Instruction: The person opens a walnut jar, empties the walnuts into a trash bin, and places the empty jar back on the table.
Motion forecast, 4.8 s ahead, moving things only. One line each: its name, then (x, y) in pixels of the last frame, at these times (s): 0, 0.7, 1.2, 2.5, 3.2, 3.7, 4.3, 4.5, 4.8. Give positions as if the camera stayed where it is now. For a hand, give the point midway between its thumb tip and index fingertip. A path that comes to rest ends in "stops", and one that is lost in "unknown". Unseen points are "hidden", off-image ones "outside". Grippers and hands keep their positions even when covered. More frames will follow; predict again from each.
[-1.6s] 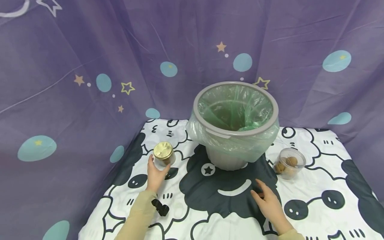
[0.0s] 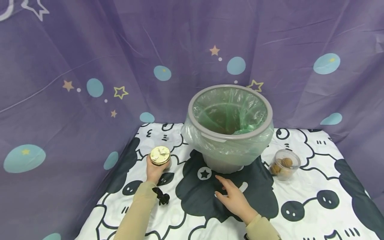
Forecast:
clear plastic walnut jar: (160, 162) (159, 163) (167, 167) (187, 182) (194, 189) (197, 189) (198, 189) (199, 188) (204, 187)
gold metal jar lid: (160, 155) (159, 156) (169, 160) (192, 176) (200, 184) (205, 186) (207, 187) (208, 185) (211, 185)
left hand: (157, 157) (156, 159) (165, 163) (187, 178) (195, 186) (198, 188) (201, 187) (202, 187) (205, 187)
right hand: (212, 183) (212, 185) (212, 181) (204, 176) (201, 180) (198, 183) (199, 186) (199, 185) (203, 186)

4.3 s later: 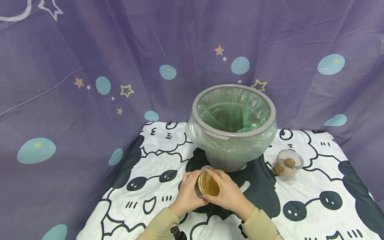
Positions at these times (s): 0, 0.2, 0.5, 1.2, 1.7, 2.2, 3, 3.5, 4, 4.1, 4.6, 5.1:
clear plastic walnut jar: (201, 186) (202, 185) (206, 184) (210, 184) (210, 185) (210, 187) (210, 189) (209, 191) (209, 194) (209, 194) (210, 189) (211, 188)
gold metal jar lid: (209, 183) (210, 182) (213, 182) (218, 180) (218, 183) (220, 185) (221, 188) (220, 190) (220, 193) (220, 192) (220, 187) (221, 186)
left hand: (203, 185) (204, 184) (208, 184) (211, 182) (210, 183) (210, 185) (212, 188) (212, 191) (213, 194) (213, 193) (211, 189) (213, 188)
right hand: (201, 183) (202, 182) (205, 183) (210, 181) (210, 184) (210, 187) (211, 189) (210, 192) (209, 195) (210, 195) (210, 186) (211, 185)

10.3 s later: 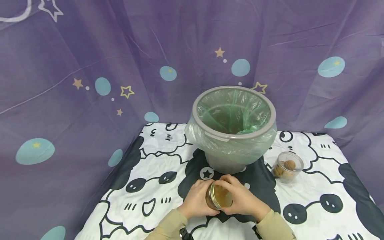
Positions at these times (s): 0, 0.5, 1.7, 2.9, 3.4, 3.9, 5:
right hand: (213, 196) (211, 192) (212, 192) (212, 189) (213, 194) (212, 186) (216, 197)

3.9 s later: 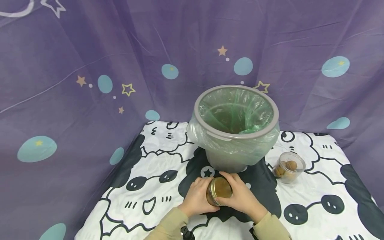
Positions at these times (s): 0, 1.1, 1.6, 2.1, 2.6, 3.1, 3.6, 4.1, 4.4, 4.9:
gold metal jar lid: (221, 190) (226, 197) (225, 193) (225, 193) (225, 196) (224, 199) (224, 193) stops
right hand: (213, 186) (217, 197) (215, 189) (216, 189) (216, 196) (215, 199) (215, 189) (215, 192) (214, 193) (214, 189)

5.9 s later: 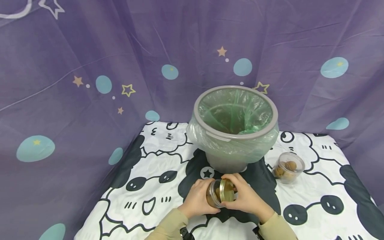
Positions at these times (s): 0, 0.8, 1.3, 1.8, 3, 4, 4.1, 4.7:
clear plastic walnut jar: (214, 194) (214, 190) (213, 188) (211, 187) (203, 185) stops
gold metal jar lid: (228, 191) (234, 188) (238, 187) (250, 190) (265, 197) stops
left hand: (214, 195) (210, 191) (209, 189) (207, 188) (200, 186) (198, 185) stops
right hand: (217, 190) (224, 187) (233, 187) (243, 190) (259, 196) (261, 199) stops

